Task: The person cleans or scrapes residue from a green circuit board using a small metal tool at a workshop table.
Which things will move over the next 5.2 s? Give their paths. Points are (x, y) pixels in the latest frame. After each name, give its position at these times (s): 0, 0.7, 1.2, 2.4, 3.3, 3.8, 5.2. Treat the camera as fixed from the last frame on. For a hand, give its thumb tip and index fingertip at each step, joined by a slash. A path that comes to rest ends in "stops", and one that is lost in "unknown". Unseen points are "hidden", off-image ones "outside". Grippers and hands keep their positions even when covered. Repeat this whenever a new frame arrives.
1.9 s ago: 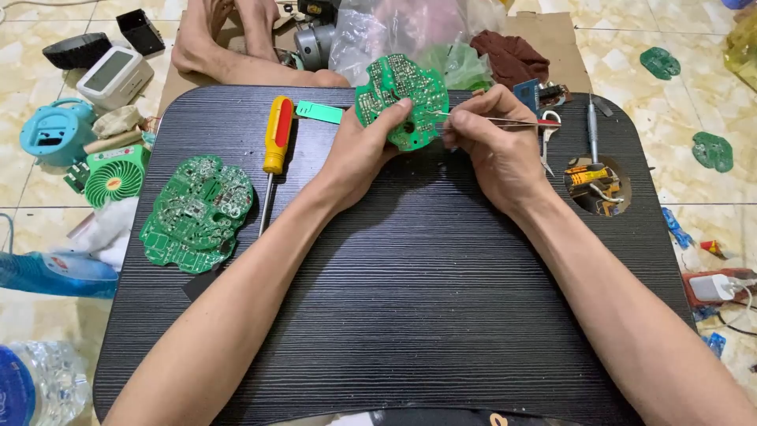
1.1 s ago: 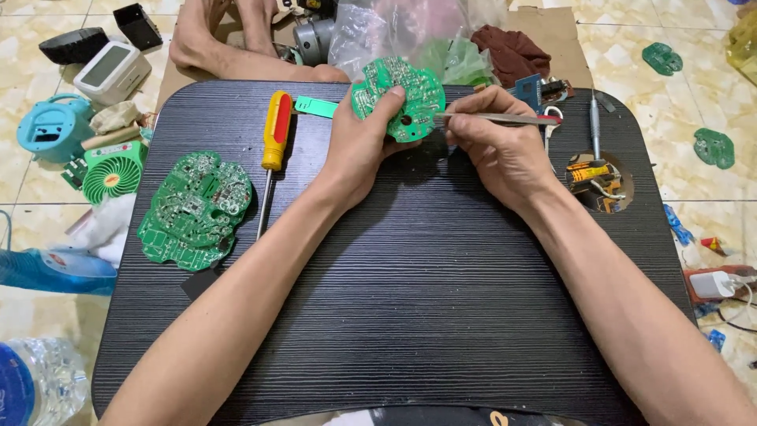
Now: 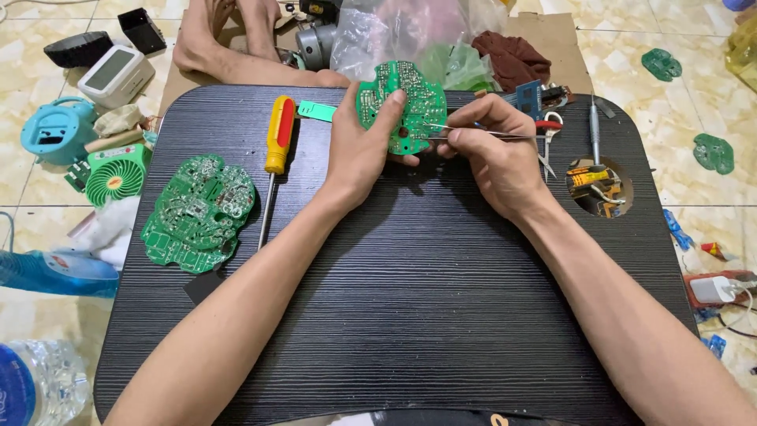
green circuit board: (401, 106) (404, 110) (401, 109) (395, 110) (408, 105) (403, 107) (378, 94)
metal tweezers: (480, 134) (484, 136) (488, 135) (485, 142) (507, 128) (503, 128) (467, 131)
left hand: (402, 95)/(396, 91) (403, 101)/(400, 97) (390, 95)/(391, 102) (379, 99)/(383, 107) (414, 112)/(399, 100) (416, 107)/(377, 100) (387, 99)/(399, 91)
right hand: (454, 133)/(457, 124) (448, 139)/(455, 134) (443, 129)/(450, 125) (434, 128)/(442, 127) (471, 106)/(478, 101) (469, 110)/(473, 106) (488, 119)/(438, 92)

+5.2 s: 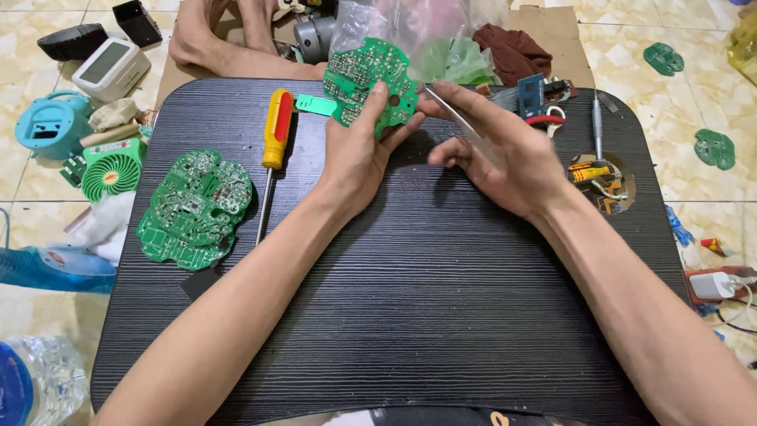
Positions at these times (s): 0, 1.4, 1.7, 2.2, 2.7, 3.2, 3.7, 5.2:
green circuit board: (371, 85) (385, 91) (381, 91) (381, 88) (381, 91) (386, 94) (389, 96) (382, 93)
metal tweezers: (462, 122) (452, 139) (444, 140) (445, 136) (456, 136) (466, 133) (468, 133) (448, 133)
left hand: (381, 90)/(393, 82) (412, 100)/(416, 102) (406, 97)/(405, 100) (407, 93)/(405, 98) (405, 94)/(407, 97) (411, 97)/(413, 97) (418, 107)/(417, 106) (412, 97)/(409, 96)
right hand: (483, 109)/(433, 83) (439, 114)/(448, 131) (435, 106)/(443, 129) (441, 107)/(445, 129) (444, 111)/(453, 128) (451, 119)/(457, 132) (448, 126)/(455, 135) (439, 117)/(439, 136)

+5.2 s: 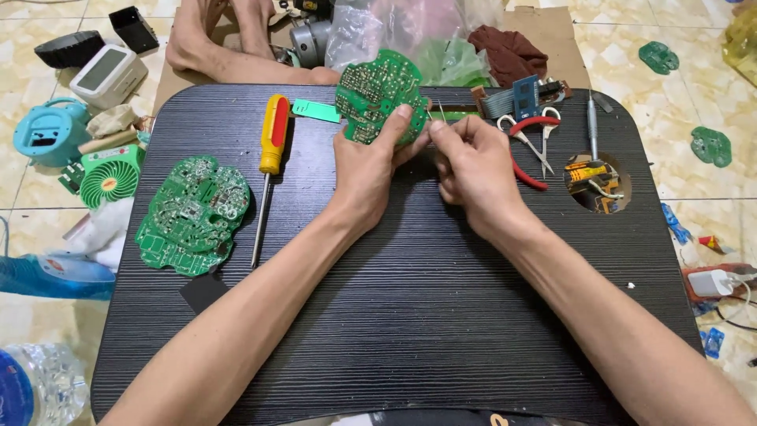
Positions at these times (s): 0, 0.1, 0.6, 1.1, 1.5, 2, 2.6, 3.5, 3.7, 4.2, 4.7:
green circuit board: (381, 97) (385, 98) (405, 110) (385, 98) (391, 102) (398, 103) stops
metal tweezers: (447, 136) (451, 136) (453, 133) (456, 129) (461, 135) (468, 130) (469, 138) (465, 137) (470, 134) (469, 139) (463, 147)
left hand: (411, 101)/(408, 100) (414, 104)/(410, 103) (427, 123)/(425, 134) (410, 100)/(411, 100) (421, 109)/(408, 107) (421, 105)/(412, 112) (428, 110)/(417, 102) (421, 117)/(421, 111) (423, 115)/(426, 111) (424, 113)/(420, 105) (426, 115)/(426, 115)
right hand: (438, 120)/(438, 139) (438, 124)/(445, 142) (435, 123)/(436, 141) (447, 112)/(447, 128) (445, 122)/(443, 126) (456, 119)/(453, 124) (454, 132)/(453, 135) (452, 131)/(451, 137) (457, 124)/(453, 134) (450, 130)/(450, 141) (448, 122)/(454, 136)

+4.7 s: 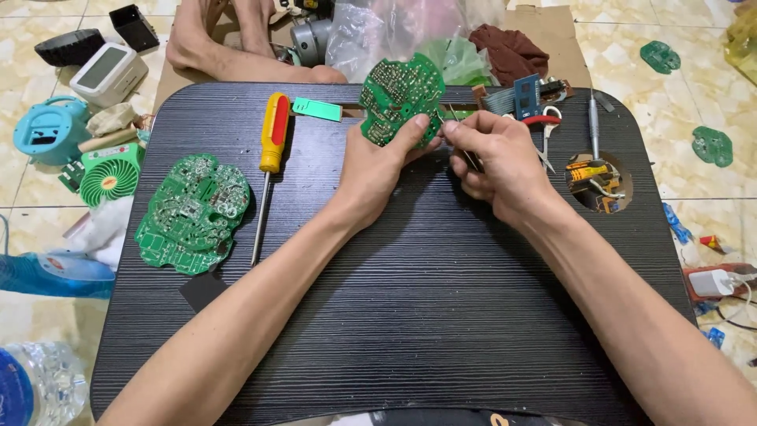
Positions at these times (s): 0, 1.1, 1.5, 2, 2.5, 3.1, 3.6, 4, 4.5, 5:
green circuit board: (402, 101) (410, 112) (405, 104) (406, 103) (410, 104) (407, 107) (414, 113) (407, 108) (403, 106) (403, 103)
metal tweezers: (465, 147) (481, 140) (472, 149) (473, 148) (475, 147) (477, 143) (480, 144) (467, 154) (476, 150) (464, 152)
left hand: (428, 115)/(428, 115) (432, 127)/(437, 129) (428, 117)/(428, 113) (432, 115)/(432, 112) (430, 121)/(434, 120) (431, 120)/(427, 112) (433, 129)/(439, 130) (426, 126)/(431, 126) (428, 116)/(424, 109) (428, 115)/(431, 110)
right hand: (449, 122)/(455, 136) (453, 123)/(468, 138) (450, 125)/(462, 143) (451, 117)/(464, 138) (450, 121)/(464, 139) (451, 128)/(462, 143) (452, 140)/(466, 152) (439, 130)/(457, 152) (450, 129)/(458, 145) (447, 125)/(456, 142)

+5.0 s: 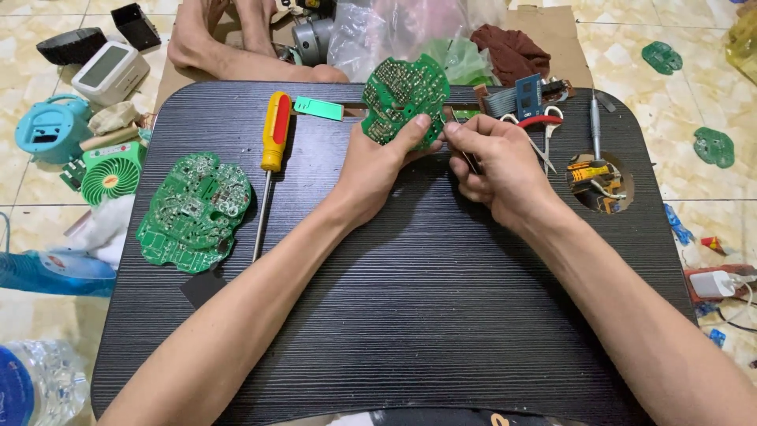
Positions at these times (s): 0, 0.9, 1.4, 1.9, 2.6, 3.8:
metal tweezers: (465, 150) (479, 140) (481, 146) (477, 141) (479, 141) (463, 148)
left hand: (429, 114)/(432, 109) (430, 119)/(429, 114) (435, 121)/(439, 129) (428, 111)/(437, 126) (428, 112)/(437, 124) (419, 103)/(426, 110)
right hand: (448, 123)/(457, 141) (455, 131)/(460, 143) (453, 142)/(460, 152) (446, 133)/(458, 146) (455, 135)/(463, 148) (443, 124)/(451, 146)

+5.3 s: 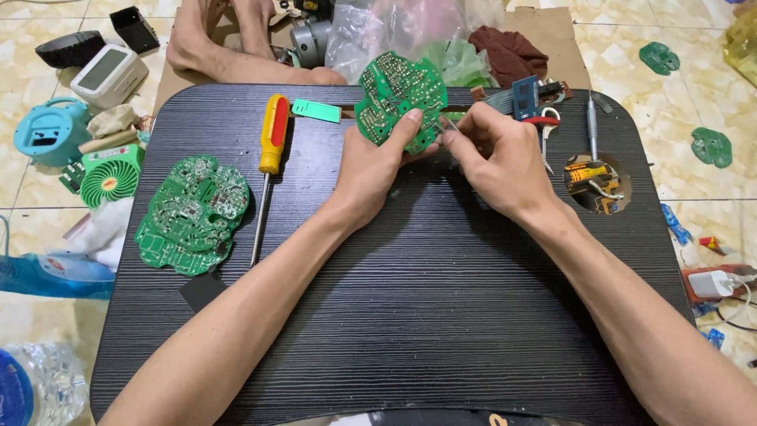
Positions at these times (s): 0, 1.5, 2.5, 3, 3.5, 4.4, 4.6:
metal tweezers: (468, 142) (448, 141) (463, 137) (450, 137) (439, 142) stops
left hand: (415, 110)/(420, 112) (410, 108)/(413, 112) (414, 105)/(413, 107) (414, 103)/(414, 119) (408, 99)/(416, 137) stops
right hand: (444, 136)/(448, 147) (437, 137)/(442, 148) (450, 130)/(445, 138) (441, 138)/(435, 129) (432, 147)/(430, 137) (434, 144)/(436, 155) (429, 146)/(432, 149)

